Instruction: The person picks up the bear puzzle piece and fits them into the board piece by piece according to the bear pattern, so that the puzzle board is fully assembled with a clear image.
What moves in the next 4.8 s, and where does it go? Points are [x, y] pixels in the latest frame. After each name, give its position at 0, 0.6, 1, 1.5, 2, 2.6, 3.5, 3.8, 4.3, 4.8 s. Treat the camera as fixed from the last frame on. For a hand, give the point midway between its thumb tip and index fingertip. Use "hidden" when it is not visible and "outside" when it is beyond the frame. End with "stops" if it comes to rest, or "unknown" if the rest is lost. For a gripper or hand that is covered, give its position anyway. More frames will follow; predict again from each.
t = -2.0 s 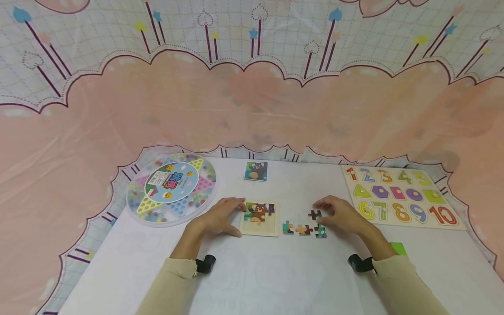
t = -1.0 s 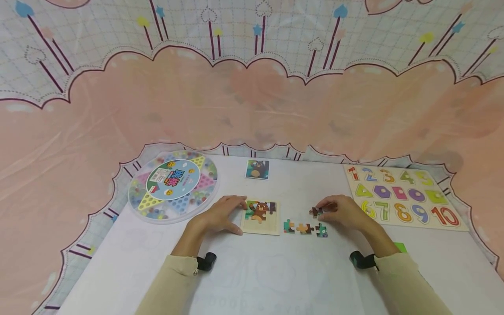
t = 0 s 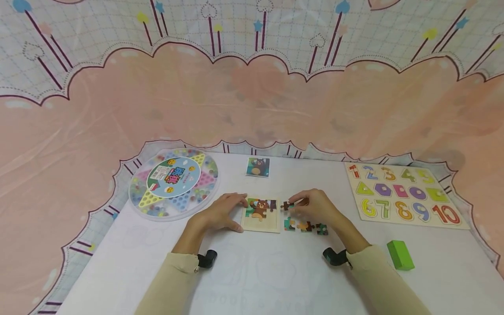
dark brown jigsaw piece: [287, 207] [272, 211] stops
right hand: [285, 208] [267, 213] [265, 215] [266, 216] [266, 215] [266, 215] [273, 211] [281, 217] [282, 225] [283, 227]

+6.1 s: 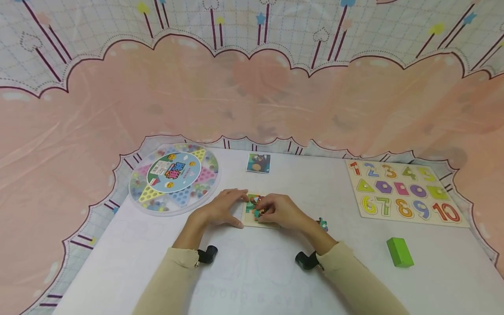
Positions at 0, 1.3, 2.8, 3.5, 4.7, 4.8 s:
right hand: [251, 215] [244, 218] [270, 208] [299, 221] [297, 225] [294, 223]

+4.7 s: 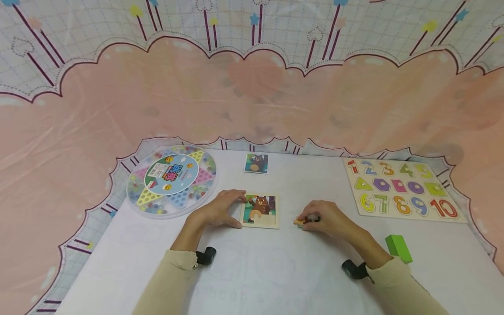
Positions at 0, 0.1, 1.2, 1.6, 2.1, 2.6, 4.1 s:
tan and brown jigsaw piece: [302, 222] [299, 219] [259, 215] stops
right hand: [295, 225] [293, 222] [256, 218] [252, 221] [253, 221] [253, 220] [287, 212]

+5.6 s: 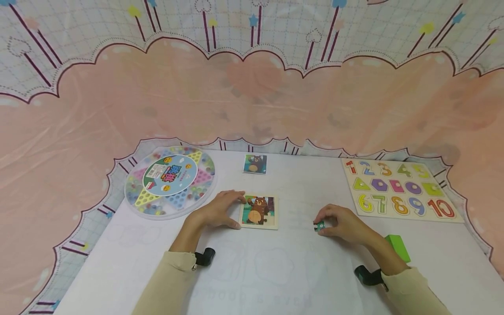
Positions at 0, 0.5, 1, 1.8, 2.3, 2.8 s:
teal corner jigsaw piece: [320, 226] [318, 225] [301, 218] [270, 219] stops
right hand: [310, 229] [310, 227] [293, 220] [263, 220] stops

